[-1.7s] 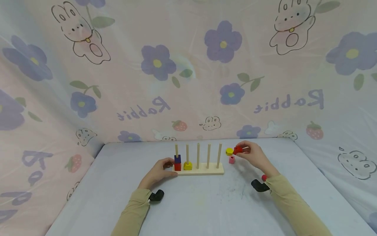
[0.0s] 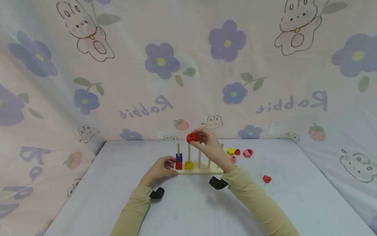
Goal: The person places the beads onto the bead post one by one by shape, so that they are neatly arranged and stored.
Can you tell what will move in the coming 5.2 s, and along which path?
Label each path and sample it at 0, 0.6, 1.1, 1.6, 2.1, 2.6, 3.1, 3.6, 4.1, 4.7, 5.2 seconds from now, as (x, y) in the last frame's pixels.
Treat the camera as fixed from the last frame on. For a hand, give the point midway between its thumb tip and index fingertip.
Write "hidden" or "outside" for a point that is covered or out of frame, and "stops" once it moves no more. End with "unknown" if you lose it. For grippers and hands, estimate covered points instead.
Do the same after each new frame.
red polygonal bead: (192, 138) (189, 141) (189, 152) (189, 160) stops
right hand: (193, 138) (190, 142) (192, 151) (192, 160) (202, 165) (223, 173) (237, 157) (233, 148) (232, 149) (232, 151) (231, 153)

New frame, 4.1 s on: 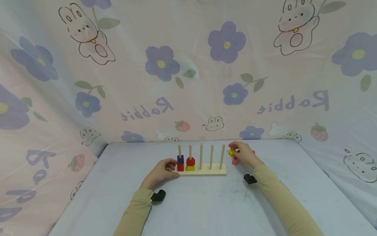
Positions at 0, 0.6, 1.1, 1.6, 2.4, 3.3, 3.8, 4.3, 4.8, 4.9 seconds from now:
yellow polygonal bead: (232, 153) (233, 152) (232, 155) (234, 152) (232, 136) (194, 140) (192, 141) (191, 144) (191, 154) (191, 156)
right hand: (233, 150) (234, 152) (233, 154) (235, 153) (233, 136) (194, 140) (191, 141) (190, 145) (193, 153) (193, 155)

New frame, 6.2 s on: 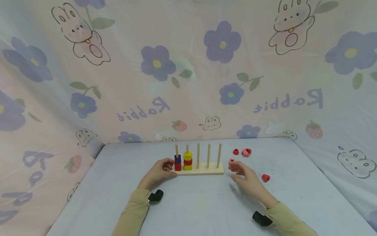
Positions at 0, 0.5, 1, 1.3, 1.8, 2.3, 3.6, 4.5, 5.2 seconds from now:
pink wooden bead: (232, 161) (232, 161) (232, 161) (233, 164) (236, 166) (234, 168) (203, 140) (198, 143) (198, 161)
right hand: (232, 171) (242, 161) (235, 159) (234, 162) (238, 166) (237, 168) (207, 140) (200, 144) (202, 162)

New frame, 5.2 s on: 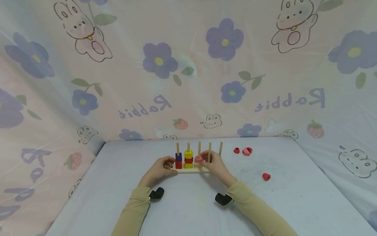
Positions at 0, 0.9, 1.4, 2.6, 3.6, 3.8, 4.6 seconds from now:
pink wooden bead: (246, 152) (246, 152) (246, 152) (247, 152) (244, 160) (244, 161) (245, 164)
right hand: (202, 160) (206, 163) (218, 167) (249, 152) (246, 160) (245, 162) (246, 166)

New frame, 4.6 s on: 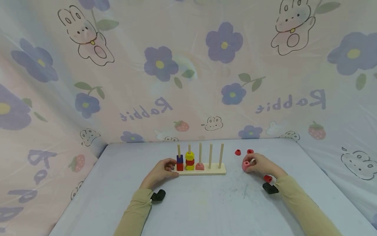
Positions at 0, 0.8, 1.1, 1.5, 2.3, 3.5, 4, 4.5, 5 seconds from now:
pink wooden bead: (246, 166) (233, 141) (215, 137) (206, 140) (203, 142) (199, 164) stops
right hand: (247, 167) (233, 142) (216, 138) (206, 140) (202, 142) (204, 164) (208, 165) (230, 171) (265, 172)

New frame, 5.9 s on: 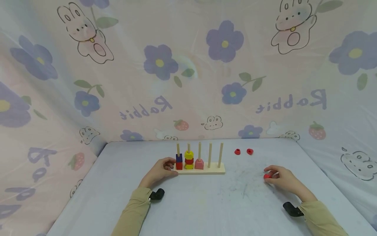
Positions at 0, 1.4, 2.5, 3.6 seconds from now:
red heart bead: (267, 177) (223, 138) (210, 158) (209, 167)
right hand: (267, 178) (224, 139) (211, 159) (234, 154)

